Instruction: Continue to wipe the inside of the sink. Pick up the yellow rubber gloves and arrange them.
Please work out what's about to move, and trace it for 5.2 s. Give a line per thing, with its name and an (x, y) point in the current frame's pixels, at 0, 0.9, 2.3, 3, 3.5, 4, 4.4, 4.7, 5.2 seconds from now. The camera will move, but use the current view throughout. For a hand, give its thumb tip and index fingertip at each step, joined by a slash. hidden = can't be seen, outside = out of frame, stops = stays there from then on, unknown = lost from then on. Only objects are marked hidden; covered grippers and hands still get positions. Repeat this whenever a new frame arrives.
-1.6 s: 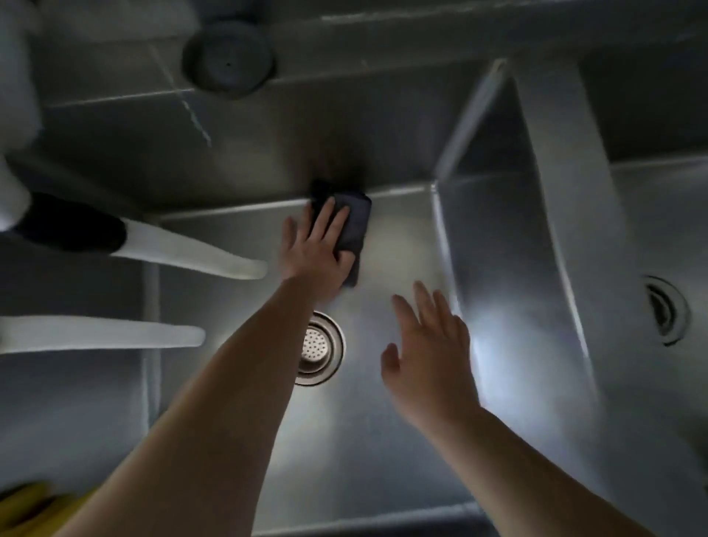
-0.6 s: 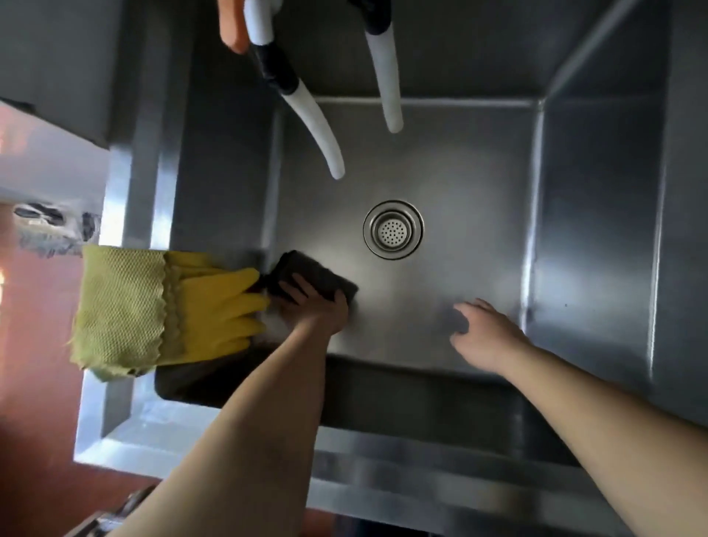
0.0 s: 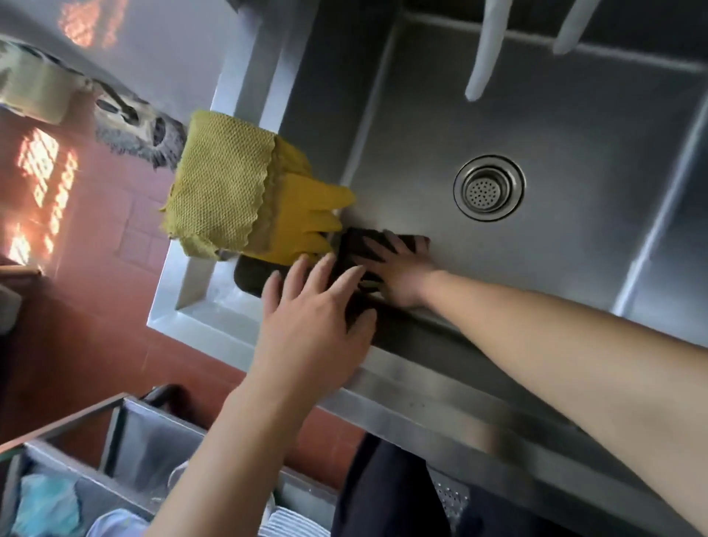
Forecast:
dark gray rag: (382, 257) (579, 361) outside outside outside stops
yellow rubber gloves with yellow scouring cloth: (254, 194) (254, 194) (254, 194) (254, 194) (254, 194) (254, 194) (254, 194) (245, 189) (239, 181)
left hand: (376, 306)/(366, 261) (416, 384)/(386, 317) outside outside (556, 459)/(568, 341) (129, 450)/(76, 391) (122, 275)/(136, 270) (147, 220)/(188, 242) (157, 210)/(97, 138)
right hand: (374, 287)/(355, 255) (580, 357)/(545, 317) outside outside outside (368, 446)/(373, 358) (235, 284)/(271, 223) (198, 160)/(237, 88) (210, 161)/(220, 158)

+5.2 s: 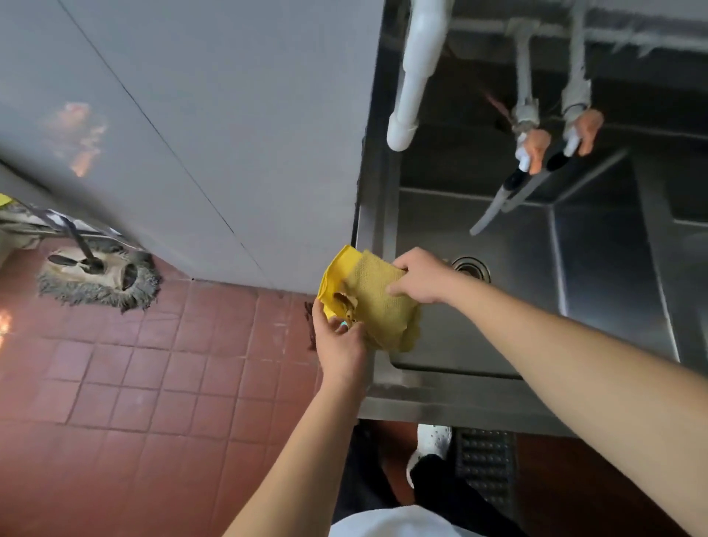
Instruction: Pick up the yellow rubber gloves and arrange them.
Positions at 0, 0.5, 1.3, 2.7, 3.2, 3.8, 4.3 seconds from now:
yellow rubber gloves with yellow scouring cloth: (371, 299) (614, 306) outside outside outside outside outside
left hand: (362, 324)/(338, 288) (618, 294)/(613, 231) outside outside outside outside outside
right hand: (383, 289)/(402, 287) (703, 323)/(691, 319) outside outside outside outside outside

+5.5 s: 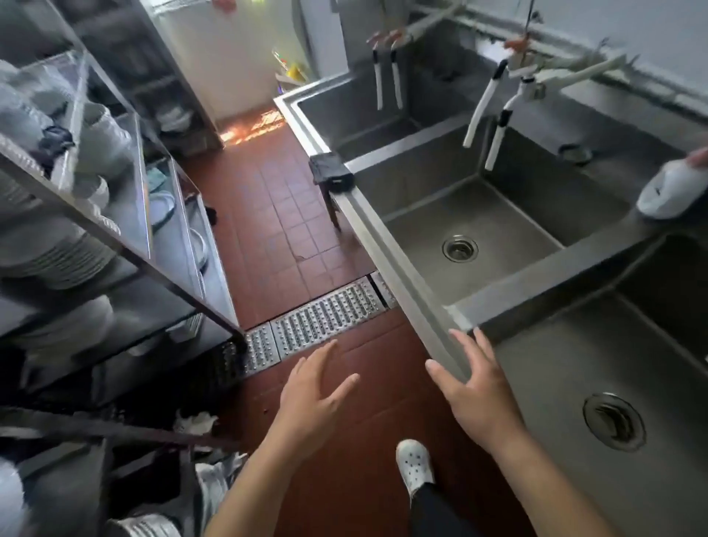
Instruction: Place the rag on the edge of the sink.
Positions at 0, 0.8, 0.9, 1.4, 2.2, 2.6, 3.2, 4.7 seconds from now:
dark gray rag: (331, 172) (306, 127) (309, 130) (312, 138) (433, 214) outside hidden hidden
left hand: (359, 380)/(336, 341) (306, 157)/(308, 151) (314, 151)/(318, 144) (314, 175)/(328, 168) (471, 268)/(496, 266) outside unknown
right hand: (431, 370)/(450, 333) (332, 165)/(344, 161) (328, 163)/(337, 162) (333, 188)/(344, 184) (479, 287)/(515, 288) outside unknown

